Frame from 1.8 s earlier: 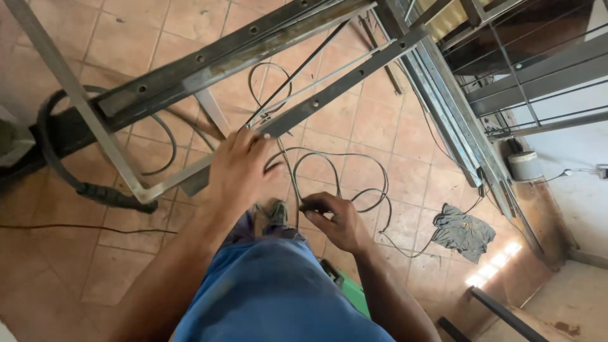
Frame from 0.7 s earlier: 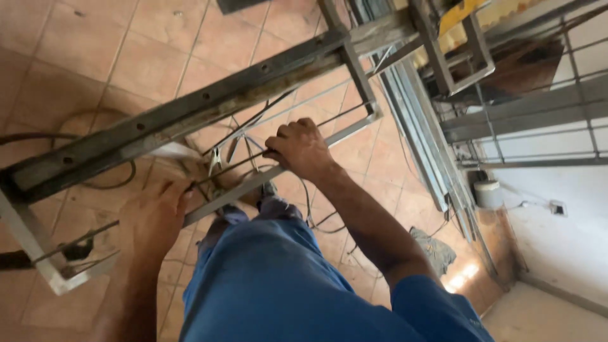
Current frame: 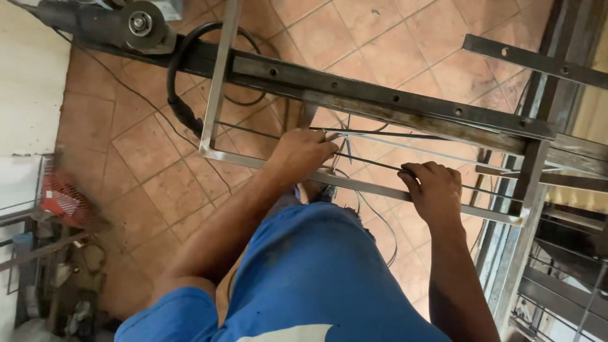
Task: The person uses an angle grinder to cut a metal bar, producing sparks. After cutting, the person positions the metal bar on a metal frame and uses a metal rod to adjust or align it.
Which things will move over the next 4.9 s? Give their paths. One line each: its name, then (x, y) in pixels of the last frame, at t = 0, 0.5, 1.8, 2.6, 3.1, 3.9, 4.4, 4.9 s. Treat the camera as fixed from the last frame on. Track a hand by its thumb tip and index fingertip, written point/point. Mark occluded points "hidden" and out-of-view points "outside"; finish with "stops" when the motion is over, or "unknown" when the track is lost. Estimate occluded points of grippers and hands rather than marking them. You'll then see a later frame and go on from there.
dark flat steel bar with holes: (366, 161) (359, 158) (400, 170) (365, 163) (364, 168) (372, 176) (400, 192) (407, 191)
left hand: (334, 154)/(333, 153) (332, 156)/(330, 151) (336, 161)/(322, 151) (321, 162)/(305, 147) (324, 164)/(307, 149) (326, 173)/(307, 157) (347, 187)/(324, 180) (339, 191)/(336, 171)
right hand: (400, 176)/(406, 166) (399, 176)/(403, 166) (421, 181)/(441, 179) (427, 188)/(440, 178) (427, 188)/(446, 179) (427, 193)/(450, 183) (443, 201)/(468, 199) (446, 207)/(472, 197)

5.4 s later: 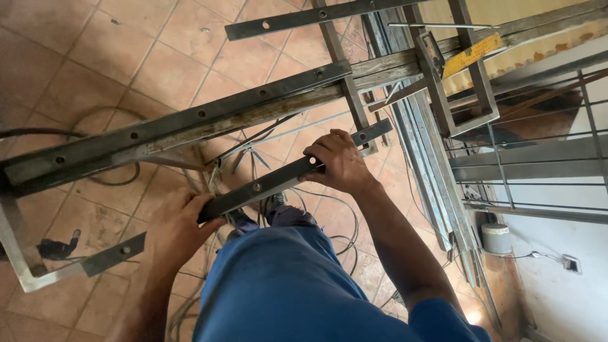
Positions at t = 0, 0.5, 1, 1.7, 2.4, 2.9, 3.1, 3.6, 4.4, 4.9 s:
dark flat steel bar with holes: (253, 188) (329, 154) (404, 157) (415, 185) (427, 136) (414, 117) (407, 119) (423, 113) (415, 117) (413, 118)
dark flat steel bar with holes: (350, 9) (350, 9) (337, 11) (363, 120) (389, 123) hidden hidden hidden hidden hidden
left hand: (221, 223)/(211, 195) (330, 121)/(328, 96) (366, 6)/outside (388, 125)/(393, 104) (416, 156)/(408, 122) (385, 137)/(382, 115) (380, 141)/(374, 120) (393, 134)/(388, 116) (390, 138)/(384, 120) (402, 131)/(396, 113)
right hand: (301, 180)/(305, 154) (339, 166)/(355, 137) (436, 155)/(454, 139) (451, 183)/(470, 167) (460, 136)/(467, 117) (454, 110)/(463, 93) (447, 118)/(455, 95) (469, 97)/(474, 91) (464, 107)/(468, 92) (462, 112)/(461, 93)

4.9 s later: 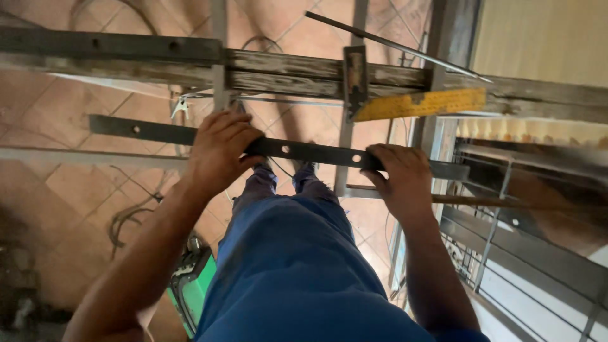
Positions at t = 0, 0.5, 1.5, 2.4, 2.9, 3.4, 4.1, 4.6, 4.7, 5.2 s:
dark flat steel bar with holes: (285, 149) (257, 144) (288, 147) (294, 152) (217, 219) (264, 158) (280, 154) (287, 151) stops
left hand: (266, 157)/(260, 132) (264, 165)/(255, 134) (287, 168)/(298, 142) (294, 165)/(290, 139) unknown
right hand: (362, 170)/(369, 146) (311, 163)/(315, 133) (385, 198)/(407, 193) (479, 213)/(471, 201) (264, 273)/(290, 200) (332, 176)/(337, 161) (347, 169)/(354, 153) (363, 167)/(373, 154) (366, 167)/(374, 153) (369, 166)/(377, 156)

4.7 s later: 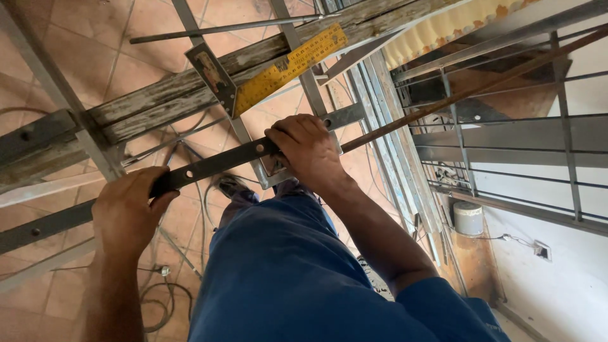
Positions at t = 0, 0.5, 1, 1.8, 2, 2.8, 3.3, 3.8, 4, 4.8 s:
dark flat steel bar with holes: (190, 174) (192, 173) (182, 174) (105, 204) (107, 202) (128, 193) (124, 194) (141, 189) (167, 181) (165, 181)
left hand: (174, 195)/(161, 169) (173, 194)/(164, 168) (174, 192)/(155, 169) outside outside (50, 237)/(18, 216) (46, 234)/(14, 221) (139, 225)/(117, 199) (200, 191)/(186, 165) (254, 163)/(238, 134)
right hand: (274, 148)/(268, 132) (273, 146)/(271, 134) (274, 153)/(268, 129) (186, 190)/(168, 163) (185, 188)/(169, 164) (188, 184)/(167, 168) (179, 188)/(159, 170) (192, 180)/(186, 163) (269, 156)/(266, 134) (258, 33)/(256, 18)

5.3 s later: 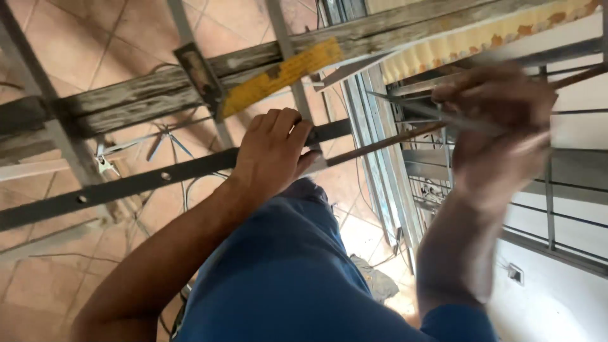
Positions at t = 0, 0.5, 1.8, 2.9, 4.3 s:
dark flat steel bar with holes: (169, 175) (205, 164) (206, 164) (213, 160) (207, 164)
thin pointed metal rod: (475, 123) (501, 199) (473, 196) (485, 198) (458, 210)
left hand: (316, 153)/(307, 126) (336, 144)/(323, 118) (335, 142)/(323, 120) (338, 143)/(322, 119) (341, 143)/(322, 120)
right hand: (530, 118)/(474, 98) (458, 175)/(420, 177) (441, 165)/(412, 176) (467, 170)/(429, 188) (424, 176)/(413, 201)

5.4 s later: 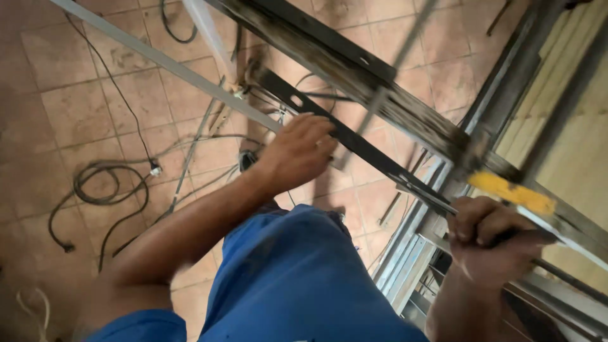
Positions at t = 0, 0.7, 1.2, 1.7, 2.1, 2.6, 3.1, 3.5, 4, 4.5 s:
dark flat steel bar with holes: (380, 161) (360, 146) (367, 151) (371, 150) (369, 150) (368, 152) (371, 152) (371, 151) (371, 150) (369, 146)
thin pointed metal rod: (503, 240) outside outside outside outside outside outside outside outside (493, 96)
left hand: (332, 150)/(337, 144) (336, 113)/(328, 121) (334, 120)/(331, 126) (333, 121)/(330, 129) (334, 121)/(331, 127) (332, 120)/(330, 127) (333, 120)/(331, 127) (333, 119)/(331, 125) (330, 119)/(330, 125) (323, 129)/(322, 123)
right hand: (547, 239)/(489, 244) outside outside outside outside outside outside outside outside (408, 107)/(388, 139)

